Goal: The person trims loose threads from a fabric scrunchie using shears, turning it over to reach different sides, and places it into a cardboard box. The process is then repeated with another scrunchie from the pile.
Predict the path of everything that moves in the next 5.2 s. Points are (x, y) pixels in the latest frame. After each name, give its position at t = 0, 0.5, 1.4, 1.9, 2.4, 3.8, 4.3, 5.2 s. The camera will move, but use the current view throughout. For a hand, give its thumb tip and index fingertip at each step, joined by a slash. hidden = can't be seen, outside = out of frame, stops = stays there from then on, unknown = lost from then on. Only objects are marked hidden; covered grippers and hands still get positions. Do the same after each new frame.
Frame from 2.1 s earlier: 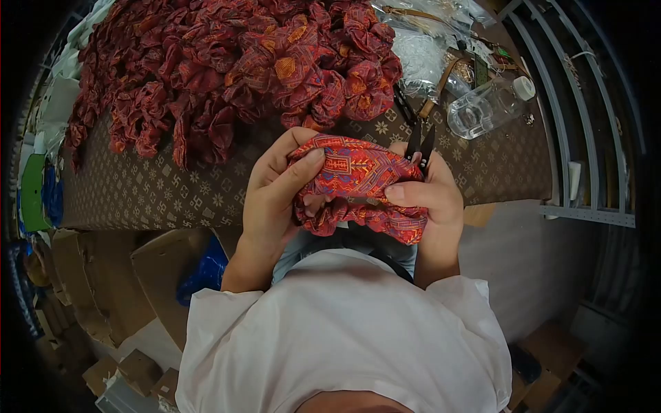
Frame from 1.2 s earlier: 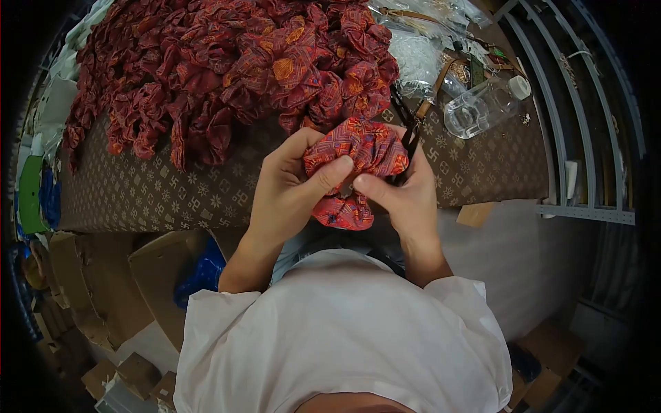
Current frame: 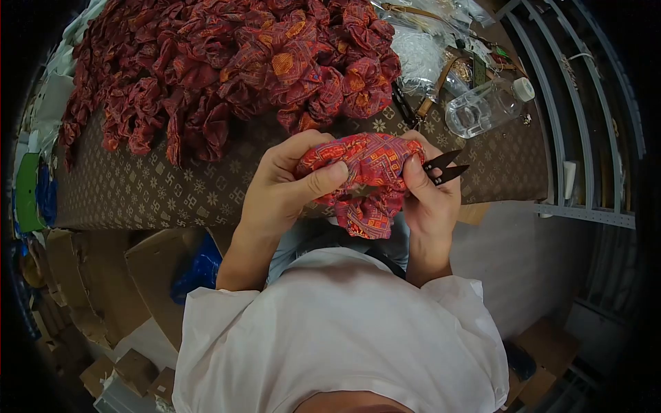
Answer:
red patterned scrunchie: (362, 178) (359, 179) (349, 198) (347, 186) (349, 145) (377, 148) (377, 152) (350, 181)
black thread shears: (441, 169) (439, 162) (418, 149) (430, 153) (429, 163) (447, 158) (448, 158) (428, 155)
left hand: (347, 175)/(349, 154) (341, 179)/(339, 164) (324, 161)/(341, 173) (333, 188)/(340, 174) (352, 203)/(360, 198) (339, 181)/(331, 189) (342, 185)/(332, 191) (327, 142)/(343, 124)
right hand: (404, 162)/(391, 161) (414, 158)/(398, 150) (392, 152)/(393, 165) (393, 167)/(377, 163) (391, 159)/(384, 148) (399, 158)/(416, 150) (405, 158)/(415, 148) (389, 176)/(385, 150)

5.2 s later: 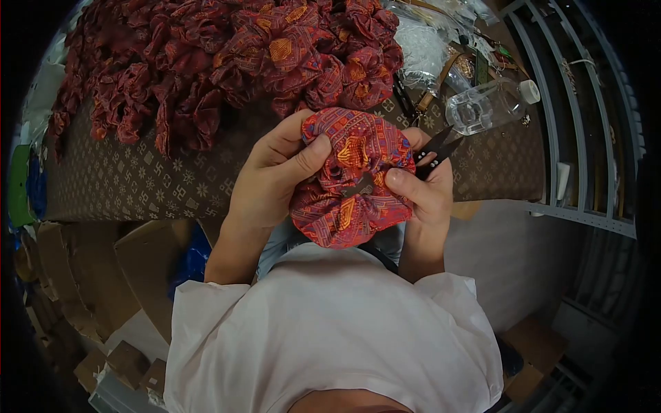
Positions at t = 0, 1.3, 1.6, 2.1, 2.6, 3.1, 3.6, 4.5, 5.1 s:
red patterned scrunchie: (351, 178) (334, 170) (335, 181) (339, 182) (347, 179) (343, 189) (352, 189) (327, 190) (351, 190)
black thread shears: (434, 154) (407, 159) (408, 154) (408, 158) (447, 153) (427, 172) (446, 150) (394, 174) (447, 182)
left hand: (329, 135)/(346, 116) (310, 132)/(319, 155) (299, 139)/(285, 169) (347, 178)/(353, 145) (315, 169)/(316, 145) (347, 165)/(345, 154) (320, 146)/(334, 145) (338, 147)/(344, 135) (338, 207)/(346, 152)
right hand: (392, 173)/(389, 145) (356, 190)/(352, 159) (377, 191)/(357, 161) (359, 161)/(362, 144) (434, 153)/(412, 142) (389, 173)/(389, 177) (437, 151)/(418, 144) (347, 178)/(363, 149) (419, 160)/(414, 165)

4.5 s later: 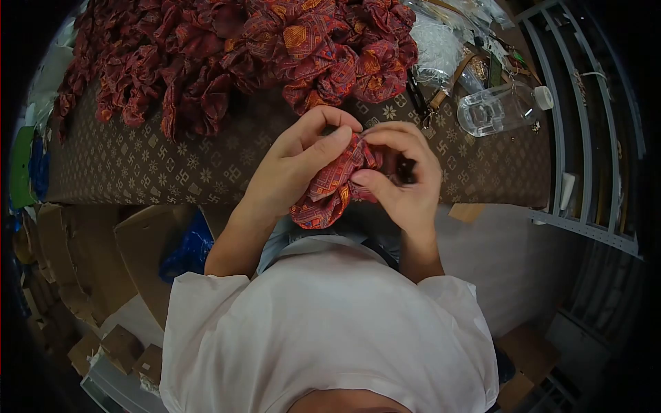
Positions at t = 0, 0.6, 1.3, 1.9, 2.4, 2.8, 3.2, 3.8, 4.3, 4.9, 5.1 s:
red patterned scrunchie: (336, 181) (360, 183) (352, 169) (348, 170) (357, 156) (345, 157) (347, 164) (343, 195) (354, 168) (360, 153) (362, 152)
black thread shears: (406, 169) (458, 181) (451, 160) (431, 154) (421, 148) (426, 149) (440, 150) (388, 169) (423, 153) (433, 141) (432, 146)
left hand: (350, 137)/(357, 126) (346, 199)/(357, 143) (337, 178)/(340, 146) (329, 137)/(337, 146) (346, 149)/(334, 118) (301, 116)/(319, 117) (297, 123)/(322, 133) (352, 169)/(351, 163) (318, 134)/(329, 131) (341, 115)/(337, 96) (354, 159)/(350, 124)
right hand: (357, 170)/(375, 142) (431, 157)/(425, 162) (424, 142)/(414, 150) (403, 144)/(397, 146) (391, 134)/(388, 140) (395, 135)/(393, 142) (417, 145)/(404, 145) (350, 184)/(359, 156) (379, 145)/(384, 146) (377, 140)/(372, 120) (382, 138)/(378, 124)

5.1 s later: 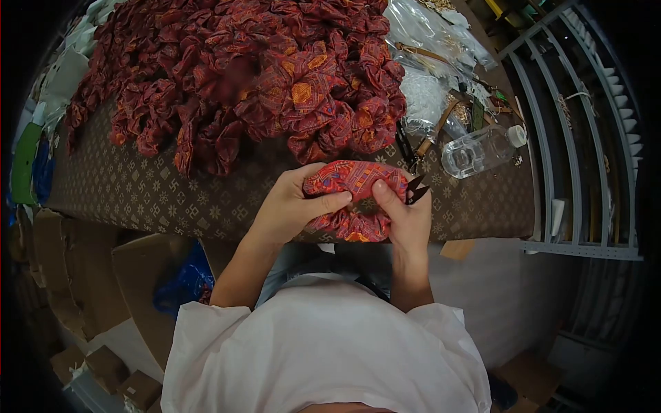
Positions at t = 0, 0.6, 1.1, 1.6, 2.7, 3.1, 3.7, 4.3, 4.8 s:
red patterned scrunchie: (356, 198) (370, 198) (363, 205) (375, 214) (389, 181) (390, 203) (381, 215) (361, 227) (361, 239)
black thread shears: (414, 191) (445, 188) (419, 193) (448, 197) (440, 189) (444, 192) (441, 197) (421, 217) (414, 210)
left hand: (350, 204)/(346, 174) (356, 217)/(354, 164) (358, 195)/(365, 185) (355, 201)/(365, 188) (387, 200)/(385, 131) (368, 165)/(375, 167) (364, 170)/(363, 156) (380, 209)/(385, 199) (376, 216)/(378, 210)
right hand: (372, 186)/(369, 174) (423, 184)/(404, 158) (383, 199)/(388, 182) (421, 191)/(414, 188) (409, 173)/(401, 162) (416, 179)/(403, 175) (415, 194)/(401, 181) (386, 217)/(384, 207) (379, 209)/(381, 209)

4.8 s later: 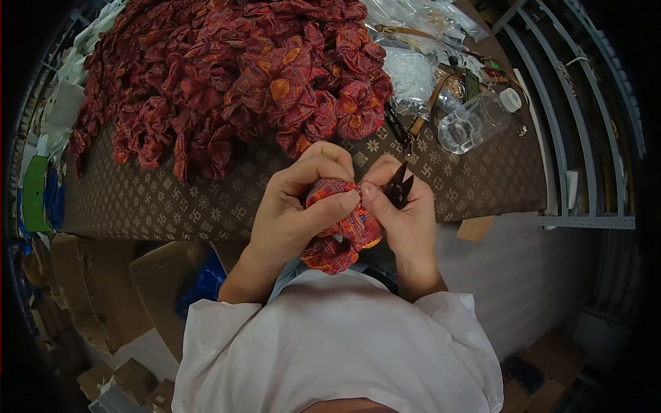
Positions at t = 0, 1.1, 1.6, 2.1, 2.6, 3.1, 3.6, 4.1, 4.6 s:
red patterned scrunchie: (341, 224) (331, 233) (328, 235) (326, 234) (328, 231) (338, 222) (215, 211) (219, 321) (223, 305)
black thread shears: (398, 189) (368, 193) (359, 196) (364, 191) (399, 177) (416, 178) (347, 151) (327, 161) (326, 168)
left hand: (351, 199)/(352, 191) (339, 203)/(348, 193) (336, 208)/(345, 194) (334, 205)/(342, 194) (337, 207)/(345, 200) (339, 212)/(339, 196) (151, 213)/(162, 212) (198, 335)/(199, 334) (155, 280)/(146, 281)
right hand: (359, 191)/(363, 191) (368, 211)/(371, 168) (362, 213)/(365, 176) (363, 205)/(370, 167) (384, 198)/(381, 161) (379, 205)/(389, 174) (329, 157)/(330, 147) (314, 169)/(317, 153) (312, 168)/(313, 160)

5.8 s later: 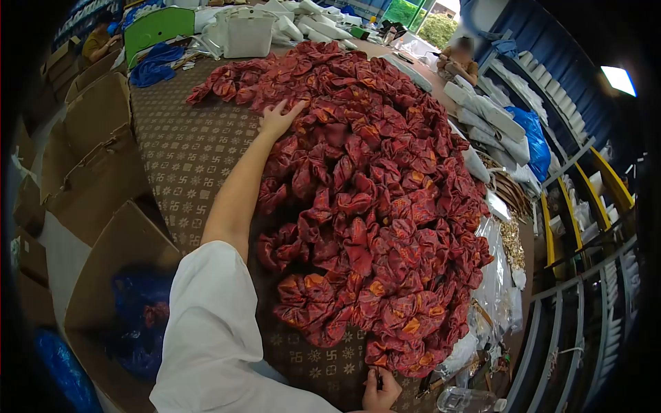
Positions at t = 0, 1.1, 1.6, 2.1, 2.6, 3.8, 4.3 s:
black thread shears: hidden (349, 374) (417, 399) outside outside outside outside
red patterned scrunchie: hidden (341, 357) (404, 385) outside outside outside outside
pile of red scrunchies: (377, 191) (383, 260) (378, 287) (377, 318) stops
left hand: (303, 105)/(286, 101) (315, 164)/(307, 178) (330, 236)/(317, 211) outside/(389, 393) outside outside outside

